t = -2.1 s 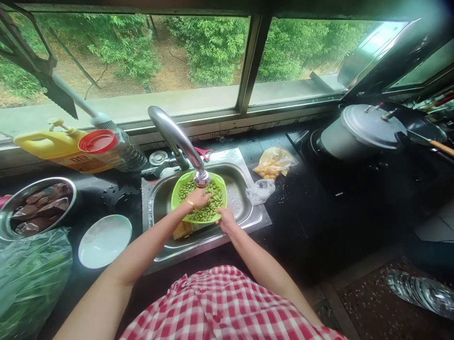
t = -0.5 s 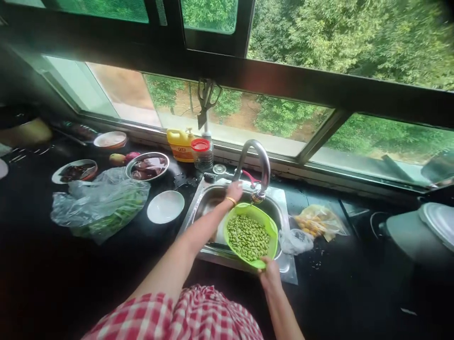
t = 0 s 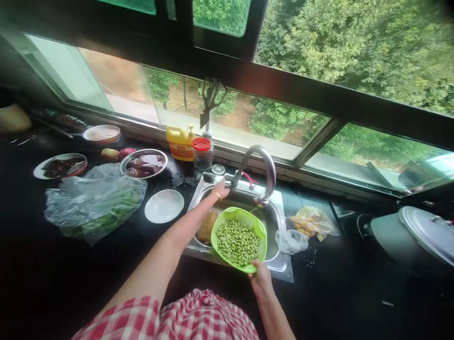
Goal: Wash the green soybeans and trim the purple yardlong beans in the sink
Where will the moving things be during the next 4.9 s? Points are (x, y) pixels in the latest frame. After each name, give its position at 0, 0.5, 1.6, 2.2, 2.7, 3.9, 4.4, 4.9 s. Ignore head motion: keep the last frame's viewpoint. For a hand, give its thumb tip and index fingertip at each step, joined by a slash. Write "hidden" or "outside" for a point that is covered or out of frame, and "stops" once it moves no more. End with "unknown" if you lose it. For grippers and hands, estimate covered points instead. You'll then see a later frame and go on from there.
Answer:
green colander of soybeans: (239, 239) (176, 209) (155, 204) stops
clear plastic bag: (72, 196) (72, 196) (62, 197) outside outside (2, 214) outside outside
bunch of purple yardlong beans: hidden hidden hidden hidden outside (13, 211) (20, 217) outside
left hand: (228, 190)/(226, 179) (144, 208)/(150, 203) (62, 208)/(53, 196) outside outside (16, 199)/(30, 204) (23, 202)/(29, 207) outside
right hand: (251, 261)/(254, 256) (194, 225)/(197, 219) (185, 262)/(192, 255) outside outside/(2, 239) (35, 209)/(34, 210) (32, 199)/(23, 210) outside/(7, 197)

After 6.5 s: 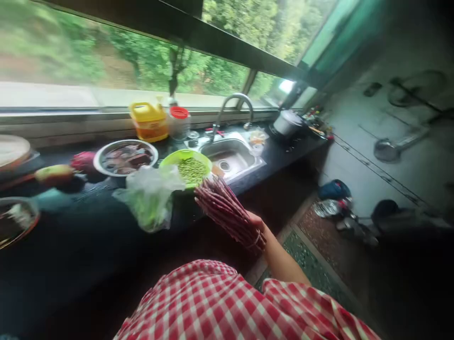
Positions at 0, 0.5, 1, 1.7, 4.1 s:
clear plastic bag: hidden hidden (290, 179) (331, 176) outside
bunch of purple yardlong beans: (228, 213) (260, 180) (265, 153) stops
white tie string: (257, 240) (252, 186) (258, 152) stops
right hand: (248, 218)/(230, 216) (271, 175)/(268, 177) (282, 158)/(278, 156) (342, 171)/(340, 171) outside

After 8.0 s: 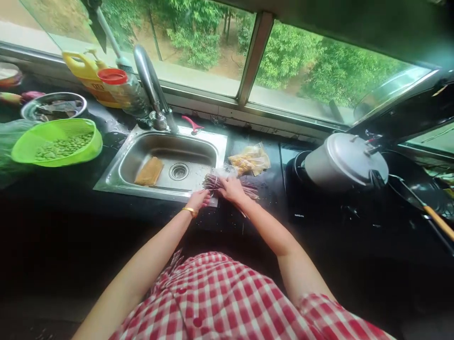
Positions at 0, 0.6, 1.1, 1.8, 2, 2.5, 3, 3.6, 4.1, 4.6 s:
bunch of purple yardlong beans: (231, 188) (194, 180) (189, 182) (198, 190) (198, 191) (198, 192) (198, 193) (198, 194) (199, 194) (194, 201)
white tie string: (215, 182) (192, 178) (192, 181) (187, 183) (187, 184) (190, 184) (187, 182) (189, 180) (187, 180) (179, 181)
left hand: (210, 190)/(210, 194) (187, 180)/(186, 185) (191, 187)/(188, 192) (181, 194)/(176, 195) (182, 191)/(182, 191) (185, 188)/(190, 189) (181, 193)/(180, 196) (186, 184)/(183, 190) (180, 184)/(177, 191) (160, 164)/(158, 166)
right hand: (218, 190)/(219, 177) (197, 198)/(206, 176) (194, 194)/(207, 177) (193, 197)/(207, 180) (193, 197)/(207, 180) (193, 197)/(207, 180) (194, 197)/(208, 180) (194, 196)/(208, 181) (194, 197)/(208, 181) (192, 201)/(203, 183)

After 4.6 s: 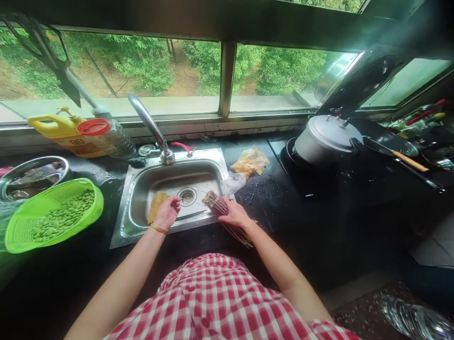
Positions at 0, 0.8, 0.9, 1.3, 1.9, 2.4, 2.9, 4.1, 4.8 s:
bunch of purple yardlong beans: (228, 217) (225, 218) (221, 217) (193, 197) (194, 191) stops
white tie string: (201, 205) (209, 196) (208, 192) (193, 172) (194, 196) (223, 199) (266, 189) stops
pale pinkish bean pod: hidden hidden hidden hidden hidden hidden (200, 189) (220, 194) (256, 191)
left hand: (177, 196)/(176, 199) (205, 200)/(205, 198) (204, 193)/(204, 195) (179, 166)/(177, 169) (194, 184)/(191, 188) (222, 197)/(221, 204) (197, 186)/(200, 186) (216, 185)/(219, 188) (192, 194)/(195, 195)
right hand: (219, 219)/(221, 198) (214, 211)/(217, 200) (210, 208)/(212, 199) (193, 184)/(192, 182) (193, 198)/(193, 193) (223, 206)/(221, 201) (278, 191)/(283, 189) (223, 192)/(222, 196) (217, 193)/(214, 198)

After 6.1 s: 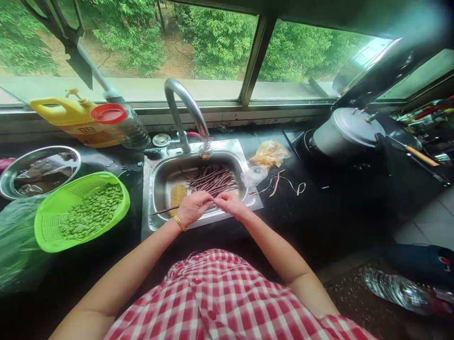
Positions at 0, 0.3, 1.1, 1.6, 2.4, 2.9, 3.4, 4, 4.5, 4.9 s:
single purple yardlong bean: (181, 207) (197, 202) (187, 202) (198, 197) (183, 203) (208, 185) hidden hidden hidden hidden
left hand: (214, 203)/(215, 204) (208, 199)/(208, 200) (154, 175)/(157, 177) (195, 190)/(196, 184) (210, 199)/(210, 200) (210, 171)/(210, 174) unknown
right hand: (213, 200)/(215, 205) (206, 198)/(209, 202) (210, 220)/(208, 226) (211, 211)/(212, 213) (211, 199)/(211, 204) (215, 187)/(213, 190) (229, 177)/(227, 183) (227, 184)/(228, 192) (224, 202)/(224, 206) (223, 210)/(223, 212)

